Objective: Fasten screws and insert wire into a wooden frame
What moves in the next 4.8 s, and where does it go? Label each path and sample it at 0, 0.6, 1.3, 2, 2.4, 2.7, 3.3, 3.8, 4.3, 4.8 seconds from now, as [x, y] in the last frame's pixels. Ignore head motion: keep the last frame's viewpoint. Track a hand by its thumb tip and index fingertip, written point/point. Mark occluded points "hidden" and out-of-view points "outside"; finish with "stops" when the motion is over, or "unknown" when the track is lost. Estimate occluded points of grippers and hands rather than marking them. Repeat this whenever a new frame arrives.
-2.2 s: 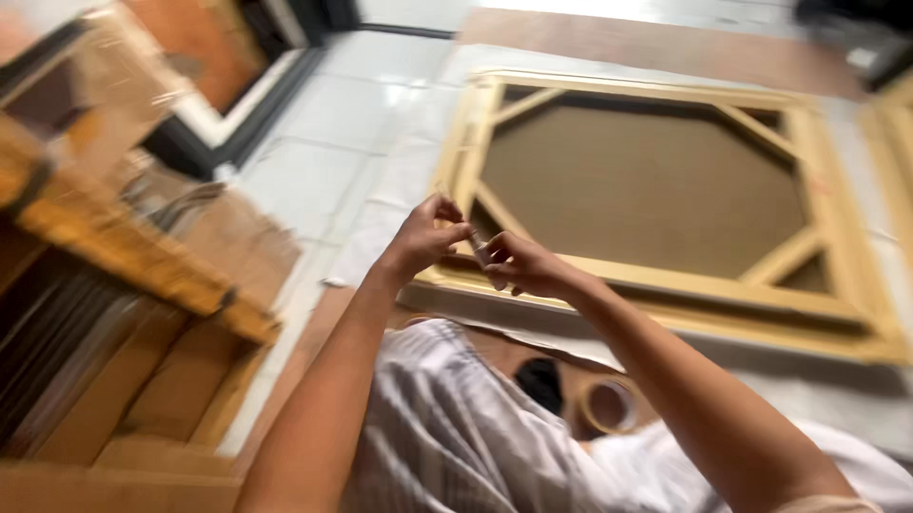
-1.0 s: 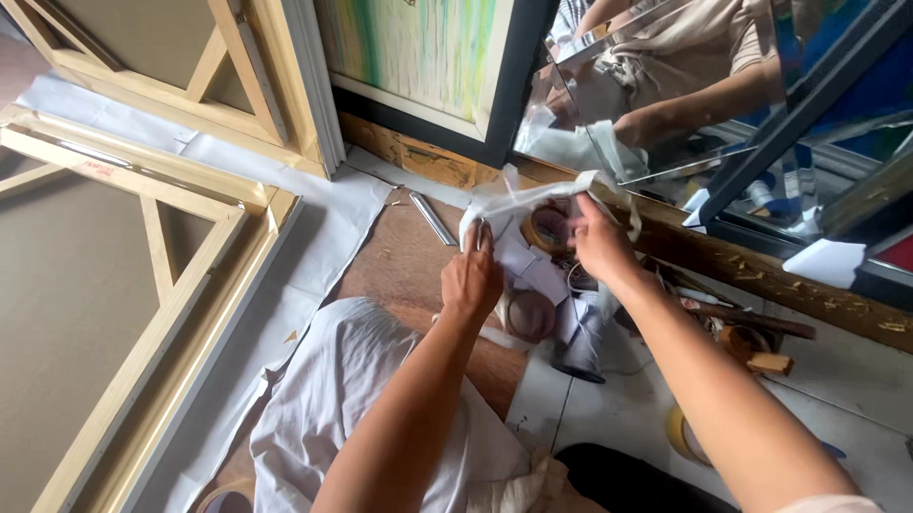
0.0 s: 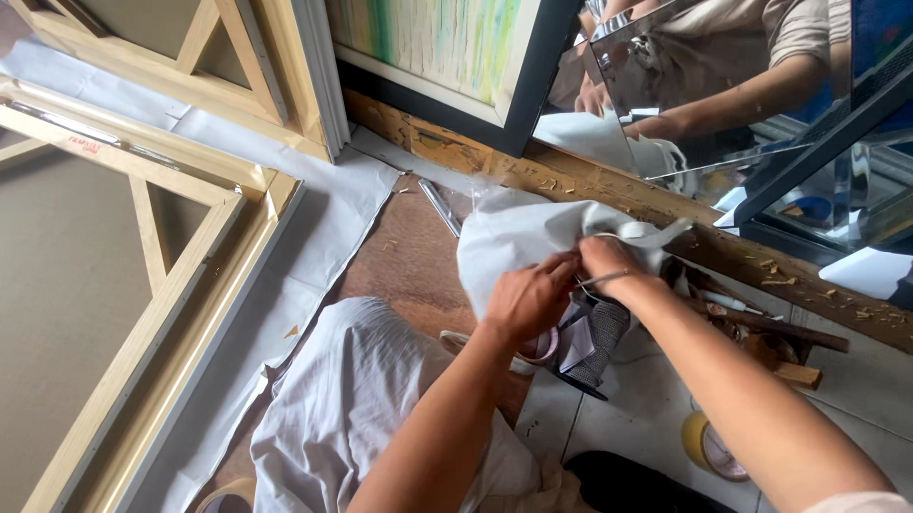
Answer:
clear-handled screwdriver with red collar: [540, 261] [529, 258] [535, 274] [515, 255] [505, 253] [518, 251] hidden hidden hidden hidden
left hand: [564, 293]/[574, 270] [534, 266]/[533, 265] [537, 287]/[543, 260] [506, 270]/[505, 241] [509, 266]/[501, 252] [514, 264]/[513, 256] [519, 260]/[521, 245] [493, 257]/[493, 251] [491, 254]/[489, 242] [503, 256]/[499, 245]
right hand: [579, 255]/[579, 262] [583, 282]/[602, 289] [584, 254]/[592, 252] [587, 275]/[597, 268] [564, 270]/[578, 260] [575, 253]/[570, 240] [522, 222]/[524, 220] [574, 311]/[581, 308] [551, 247]/[567, 250] [517, 265]/[538, 256]

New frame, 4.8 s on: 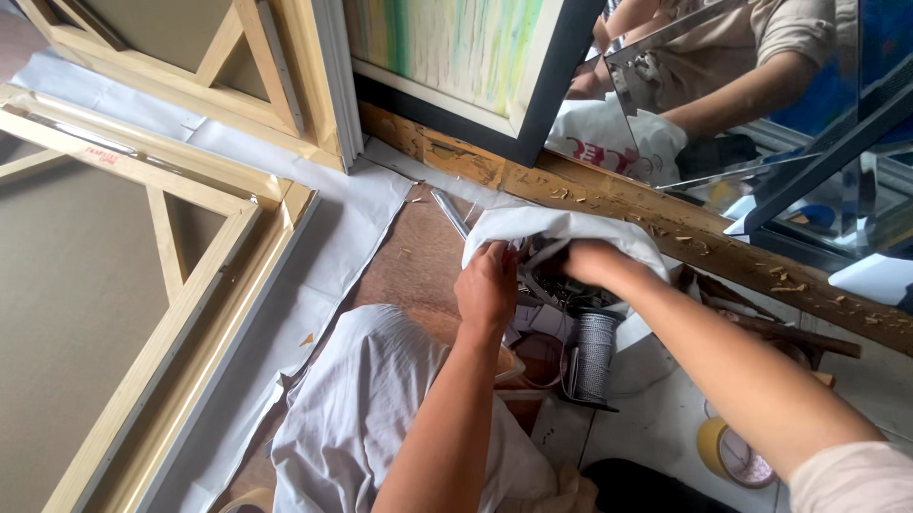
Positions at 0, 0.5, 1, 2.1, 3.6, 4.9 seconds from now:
clear-handled screwdriver with red collar: hidden hidden [522, 254] hidden hidden [505, 271]
white cloth hardware bag: [562, 251] [565, 252] [568, 251] [552, 247] [565, 252] [534, 239]
left hand: [513, 262]/[508, 251] [517, 265]/[514, 253] [522, 265]/[520, 252] [510, 266]/[507, 255] [531, 275]/[532, 263] [520, 278]/[524, 279]
right hand: [525, 271]/[545, 263] [554, 234]/[560, 250] [563, 285]/[564, 282] [553, 237]/[564, 235] [556, 264]/[583, 253] [542, 278]/[551, 295]

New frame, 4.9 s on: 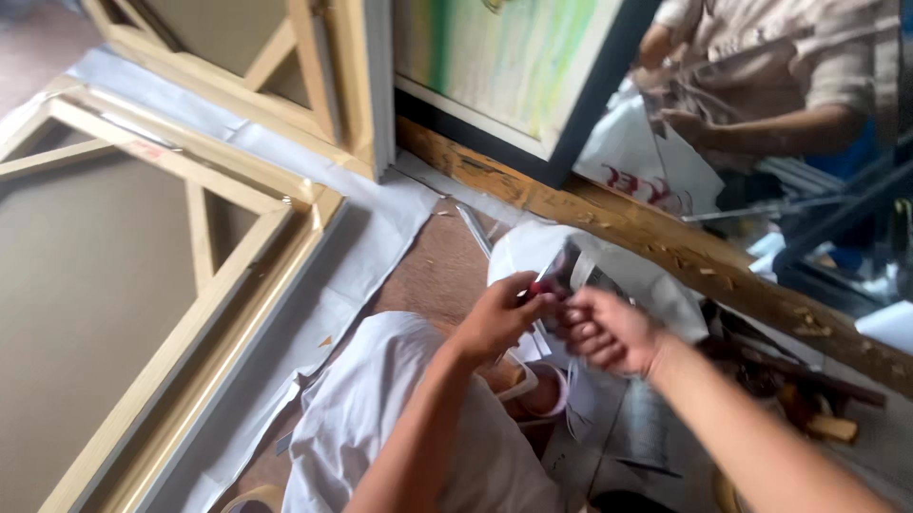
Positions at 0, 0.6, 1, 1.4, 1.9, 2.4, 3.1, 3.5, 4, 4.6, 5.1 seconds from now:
clear-handled screwdriver with red collar: [536, 286] outside outside outside outside outside outside outside [123, 499] [555, 292] [521, 296]
metal D-ring hanger: hidden [63, 486] outside outside outside [43, 510] [94, 495] [98, 436] [147, 357] hidden hidden
left hand: [552, 295]/[555, 296] [75, 503]/[92, 465] outside/[38, 455] outside/[16, 440] outside/[27, 456] outside/[68, 452] outside/[93, 447] outside/[97, 446] [113, 469]/[117, 455] [583, 310]/[572, 315] [548, 280]/[548, 276]
right hand: [570, 297]/[578, 314] [56, 459]/[54, 472] [122, 418]/[81, 400] [168, 466]/[142, 414] outside [70, 464]/[52, 463] [119, 489]/[122, 477] [114, 418]/[120, 401] [124, 299]/[146, 337] [608, 283]/[605, 287] [590, 268]/[590, 263]

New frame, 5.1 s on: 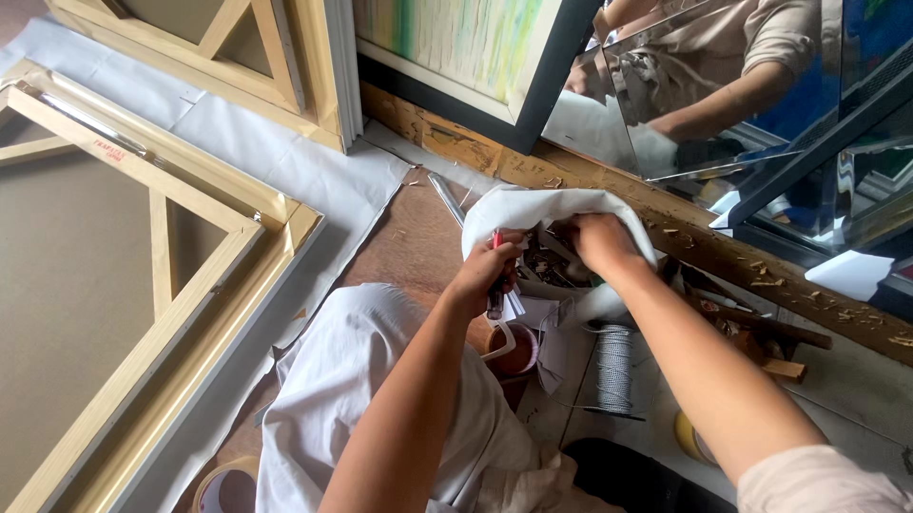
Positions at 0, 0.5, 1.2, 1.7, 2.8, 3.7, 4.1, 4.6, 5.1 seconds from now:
clear-handled screwdriver with red collar: [496, 268] [496, 271] [502, 273] [500, 275] [90, 504] outside outside [83, 493] [69, 507]
white cloth hardware bag: [559, 237] [559, 235] [566, 236] [566, 238] [524, 226] stops
left hand: [522, 251]/[523, 248] [523, 255]/[521, 251] [530, 256]/[526, 240] [528, 257]/[535, 247] [97, 448]/[103, 471] [40, 501]/[76, 430] outside/[50, 444] [74, 476]/[103, 424] [69, 462]/[84, 437]
right hand: [563, 238]/[563, 234] [571, 238]/[569, 232] [573, 233]/[590, 223] [551, 259]/[559, 258] [168, 386]/[191, 377] [57, 492]/outside [90, 481]/[78, 480] [94, 471]/[94, 466] [74, 466]/[75, 462]

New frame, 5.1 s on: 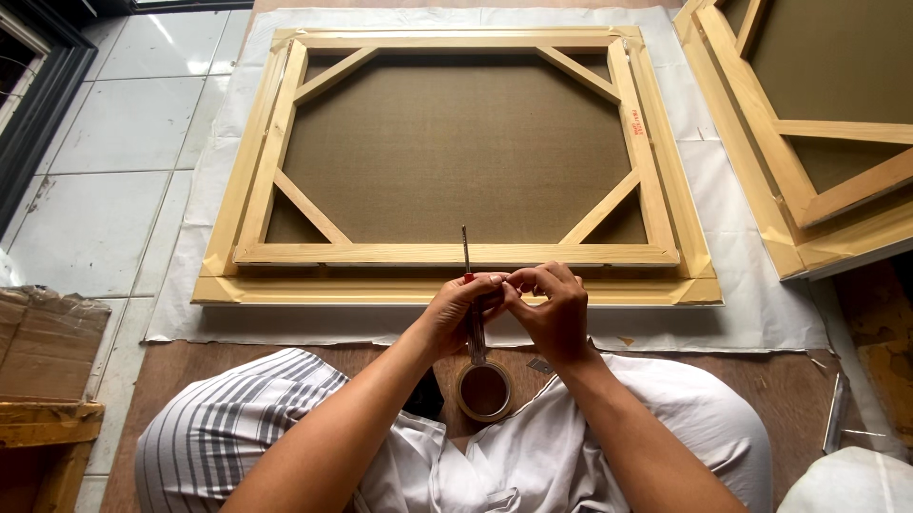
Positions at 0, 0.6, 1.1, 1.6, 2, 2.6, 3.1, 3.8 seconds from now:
clear-handled screwdriver with red collar: [471, 296] [513, 306] outside outside outside outside outside outside
white cloth hardware bag: [856, 484] [856, 484] [856, 484] outside outside outside stops
left hand: [504, 279]/[512, 272] [535, 289]/[556, 276] outside outside outside outside outside outside
right hand: [504, 284]/[510, 285] [625, 296]/[638, 297] outside outside outside outside outside outside

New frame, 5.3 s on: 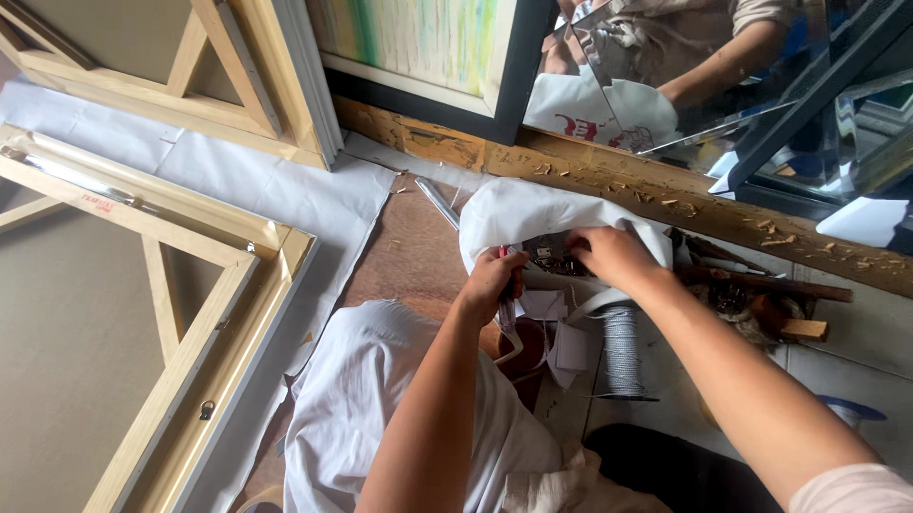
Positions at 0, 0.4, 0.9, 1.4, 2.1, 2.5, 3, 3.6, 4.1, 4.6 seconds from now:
clear-handled screwdriver with red collar: [505, 282] [503, 278] [503, 278] [505, 279] [506, 278] [506, 279] [511, 280] [504, 282] [508, 282] [460, 287]
left hand: [529, 255]/[521, 264] [526, 256]/[519, 267] [528, 255]/[520, 267] [529, 255]/[522, 271] [529, 254]/[523, 269] [530, 255]/[523, 268] [528, 253]/[528, 265] [508, 257]/[555, 236] [512, 260]/[548, 237] [463, 262]/[491, 226]
right hand: [569, 250]/[564, 247] [576, 324]/[574, 315] [575, 283]/[571, 266] [589, 275]/[590, 264] [577, 273]/[579, 268] [587, 213]/[595, 225] [561, 240]/[580, 239] [561, 238]/[584, 240] [573, 247]/[570, 252] [475, 259]/[466, 253]

